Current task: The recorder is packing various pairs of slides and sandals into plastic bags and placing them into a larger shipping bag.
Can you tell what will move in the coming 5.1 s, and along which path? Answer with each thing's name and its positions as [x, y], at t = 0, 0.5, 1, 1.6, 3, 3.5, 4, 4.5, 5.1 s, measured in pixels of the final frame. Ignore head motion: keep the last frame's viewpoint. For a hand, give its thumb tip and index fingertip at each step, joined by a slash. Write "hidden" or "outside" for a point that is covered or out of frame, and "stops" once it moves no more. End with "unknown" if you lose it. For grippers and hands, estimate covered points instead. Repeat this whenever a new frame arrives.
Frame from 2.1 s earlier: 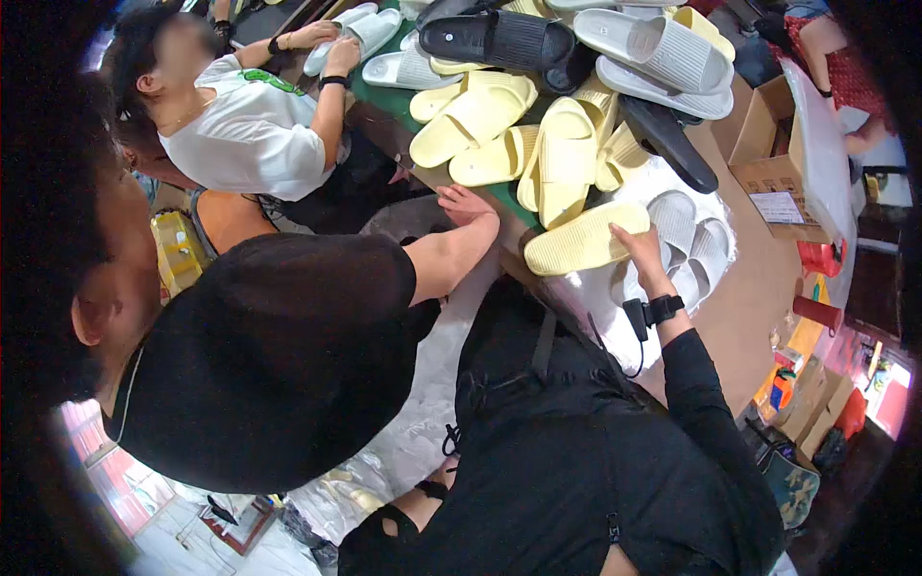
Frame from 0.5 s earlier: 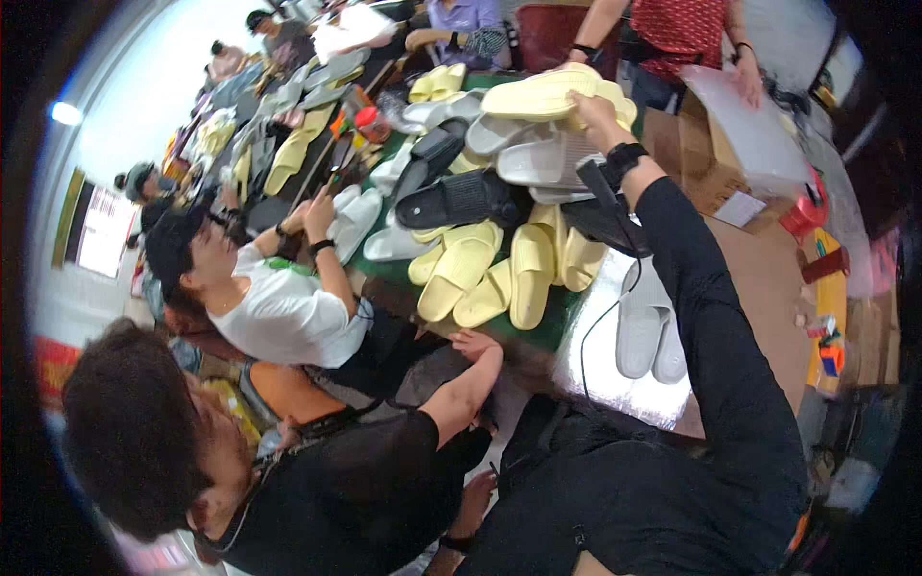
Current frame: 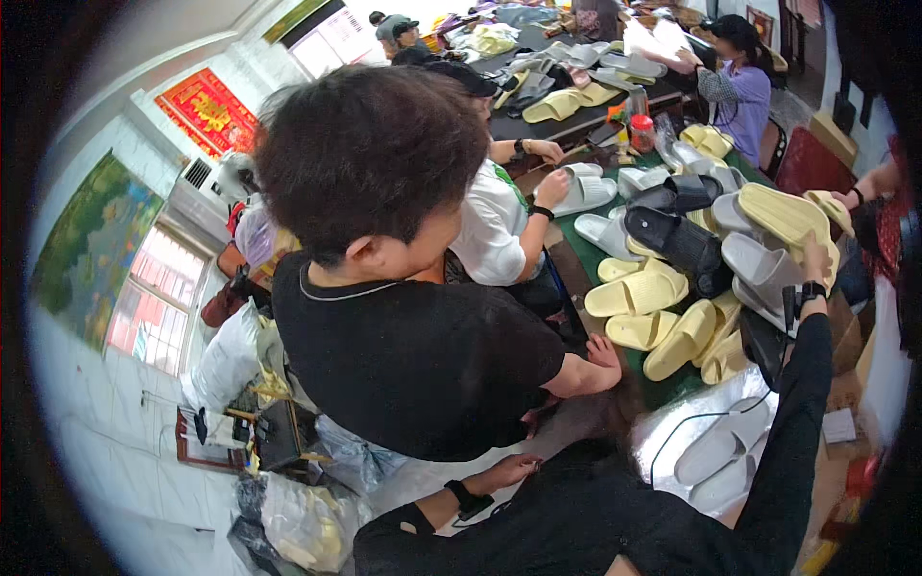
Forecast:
pair of light gray slides: [730, 455] [730, 455] [730, 455] [733, 448] [682, 516] [711, 524] [722, 504] [749, 457] [732, 449]
clear plastic bag: [702, 442] [702, 442] [702, 442] [702, 442] [730, 440] [726, 441] [727, 443] [740, 456] [727, 451]
left hand: [534, 465]/[541, 460] [569, 435]/[580, 428] [619, 452]/[631, 443] [644, 463]/[664, 470] [703, 440]/[705, 439] [701, 472]/[718, 467] [690, 491]/[712, 495] [677, 507]/[702, 516] [694, 465]/[703, 426]
right hand: [810, 230]/[819, 248] [808, 247]/[828, 229] [770, 454]/[777, 436] [725, 439]/[734, 442] [675, 533]/[678, 519] [693, 531]/[700, 527] [698, 511]/[706, 512] [716, 458]/[726, 459] [703, 431]/[719, 428]

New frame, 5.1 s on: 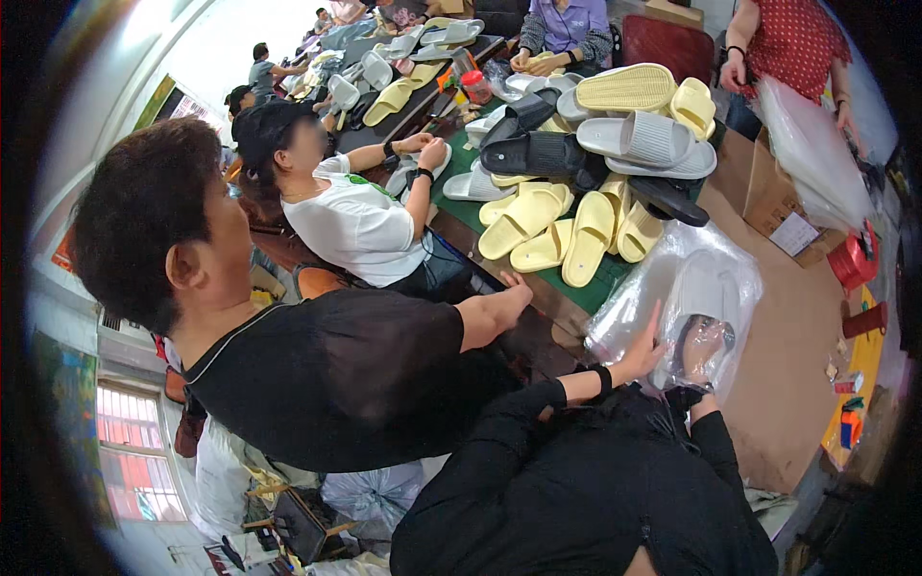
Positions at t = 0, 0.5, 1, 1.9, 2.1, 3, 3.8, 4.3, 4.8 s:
pair of light gray slides: [700, 312] [699, 319] [696, 310] [703, 311] [752, 315] [789, 350] stops
clear plastic bag: [697, 317] [691, 317] [687, 317] [697, 318] [750, 321] [788, 353] stops
left hand: [671, 344]/[657, 306] [640, 368]/[652, 361] [645, 361]/[649, 362] [615, 330]/[614, 306] [548, 303]/[507, 284] [568, 396]/[569, 381] [562, 397]/[561, 392] [560, 400]/[560, 392] [567, 361]/[546, 342]
right hand: [662, 312]/[677, 302] [675, 331]/[687, 314] [646, 370]/[646, 358] [758, 326]/[746, 321] [784, 321]/[780, 308] [694, 339]/[691, 341] [683, 333]/[679, 331] [676, 339]/[673, 337] [645, 348]/[641, 346]

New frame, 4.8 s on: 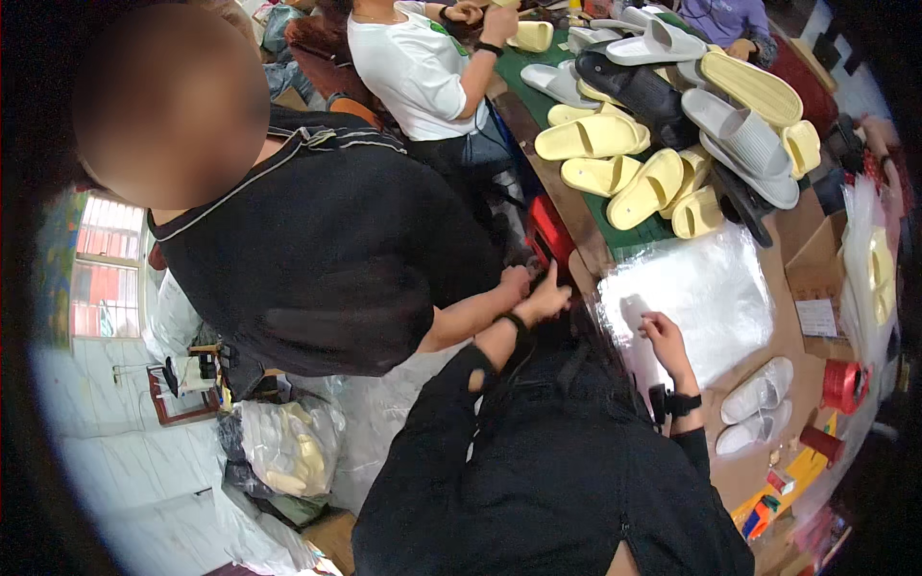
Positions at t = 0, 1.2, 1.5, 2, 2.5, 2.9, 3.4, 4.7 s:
light gray slide: [655, 43] [655, 43] [655, 43] [655, 43] [655, 43] [664, 39] [648, 39] [690, 336]
light gray slide: hidden hidden hidden hidden hidden [646, 27] [587, 71] [659, 277]
left hand: [568, 293]/[556, 264] [527, 317]/[526, 319] [530, 312]/[527, 312] [516, 322]/[515, 323] [642, 141]/[631, 117] [649, 81]/[640, 49] [658, 154]/[661, 117] [613, 369]/[649, 355]
right hand: [648, 322]/[644, 318] [638, 332]/[637, 327] [642, 335]/[641, 330] [681, 307]/[699, 297] [634, 313]/[652, 300] [626, 306]/[644, 299] [629, 307]/[644, 300] [687, 351]/[712, 353]

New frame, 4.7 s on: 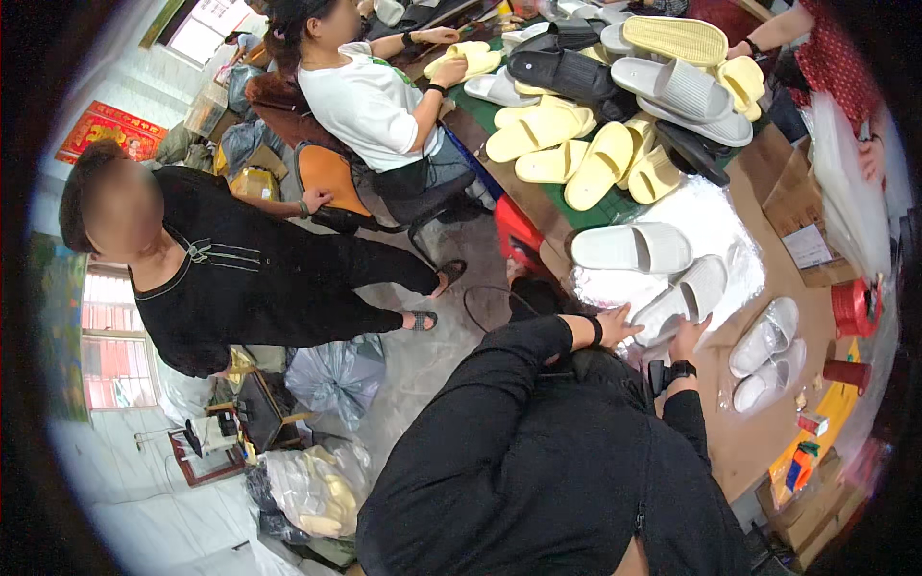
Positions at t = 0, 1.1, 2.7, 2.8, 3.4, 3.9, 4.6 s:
light gray slide: [680, 300] [662, 288] [745, 325] [737, 325] [669, 337] [708, 379] [720, 351]
light gray slide: [631, 248] [631, 248] [699, 354] [694, 360] [636, 384] [655, 364] [682, 310]
clear plastic bag: [670, 266] [670, 266] [670, 266] [670, 266] [686, 280] [688, 272] [695, 291]
left hand: [610, 350]/[644, 328] [600, 339]/[612, 325] [613, 318]/[638, 315] [612, 316]/[638, 313] [664, 295]/[668, 293] [672, 310]/[689, 300] [668, 348]/[699, 337]
right hand: [683, 316]/[710, 312] [665, 314]/[686, 303] [710, 367]/[715, 359] [707, 377]/[710, 369] [641, 400]/[639, 389] [662, 391]/[670, 385] [668, 350]/[683, 344]

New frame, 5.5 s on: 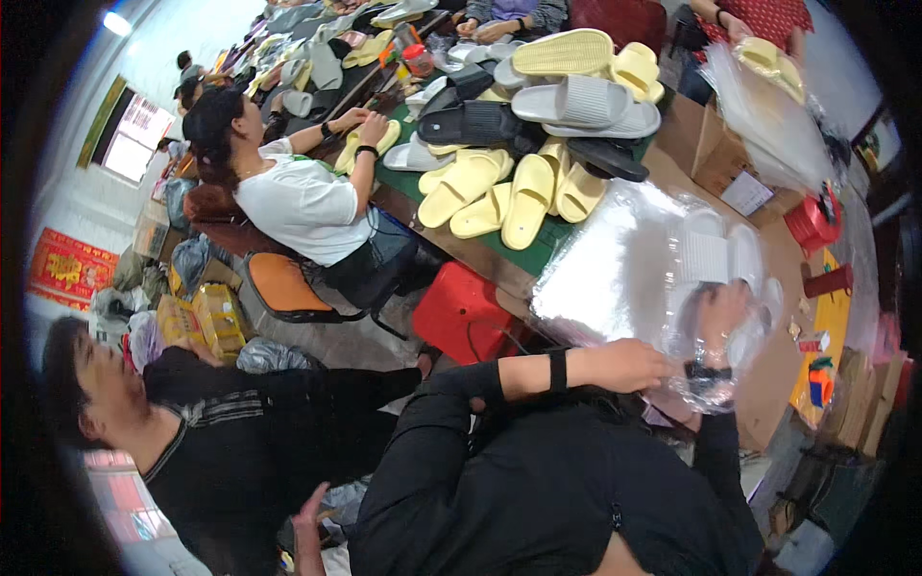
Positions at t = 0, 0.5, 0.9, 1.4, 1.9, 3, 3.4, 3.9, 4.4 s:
light gray slide: [700, 271] [722, 273] stops
yellow slide: hidden hidden hidden [458, 87] [458, 87] [464, 14] [657, 216] [626, 288] [687, 301]
yellow slide: hidden hidden hidden [462, 58] [462, 58] [477, 62] [526, 156] [569, 258] [610, 294]
clear plastic bag: [713, 300] [734, 283] stops
left hand: [650, 384]/[672, 370] [572, 330]/[577, 317] [536, 307]/[539, 295] [490, 228]/[483, 210] [467, 153]/[445, 139] [439, 87]/[444, 73] [601, 282]/[599, 245] [579, 301]/[550, 258] [610, 286]/[610, 272]
right hand: [710, 294]/[721, 296] [740, 325]/[746, 321] [639, 266]/[638, 264] [577, 300]/[578, 302] [590, 322]/[592, 322] [623, 305]/[633, 292] [630, 275]/[661, 239] [644, 321]/[646, 280] [695, 311]/[707, 295]

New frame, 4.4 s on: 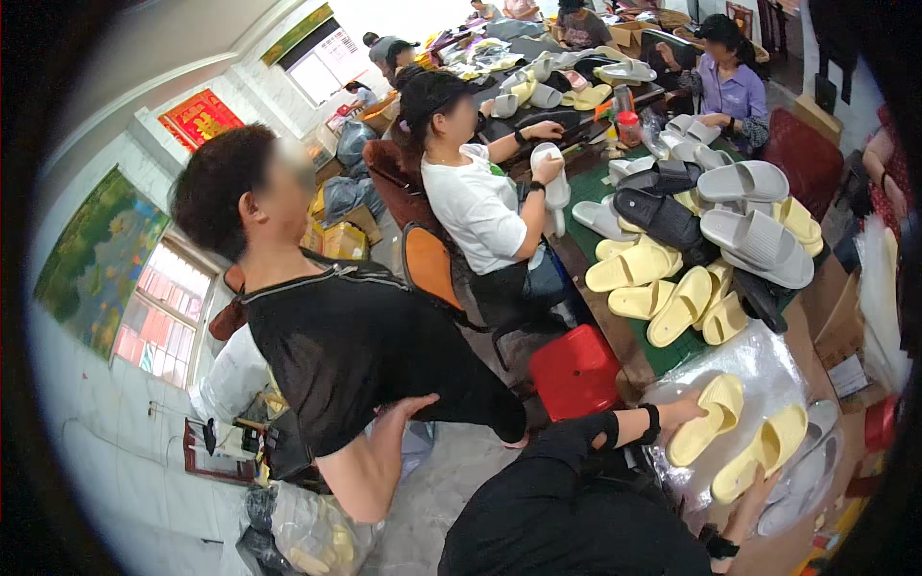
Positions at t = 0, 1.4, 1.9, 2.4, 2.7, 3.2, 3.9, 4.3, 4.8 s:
yellow slide: [761, 454] [758, 416] [758, 416] [758, 416] [751, 427] [753, 446] [735, 480] [750, 477] [762, 419]
yellow slide: [706, 419] [714, 413] [714, 413] [714, 413] [711, 408] [720, 481] [688, 491] [713, 461] [730, 395]
clear plastic bag: [725, 418] [725, 418] [725, 418] [725, 418] [725, 418] [725, 418] [734, 401] [732, 416] [728, 408]
left hand: [709, 412]/[715, 399] [738, 350]/[743, 347] [738, 470]/[737, 470] [668, 433]/[677, 430] [656, 425]/[672, 425] [666, 432]/[688, 439] [703, 429]/[721, 422] [709, 460]/[727, 458] [692, 454]/[716, 442]
right hand: [762, 465]/[777, 456] [697, 366]/[693, 362] [740, 369]/[742, 354] [710, 450]/[718, 440] [709, 420]/[719, 411] [722, 484]/[723, 474] [700, 490]/[705, 476] [710, 472]/[720, 471] [715, 432]/[735, 413]

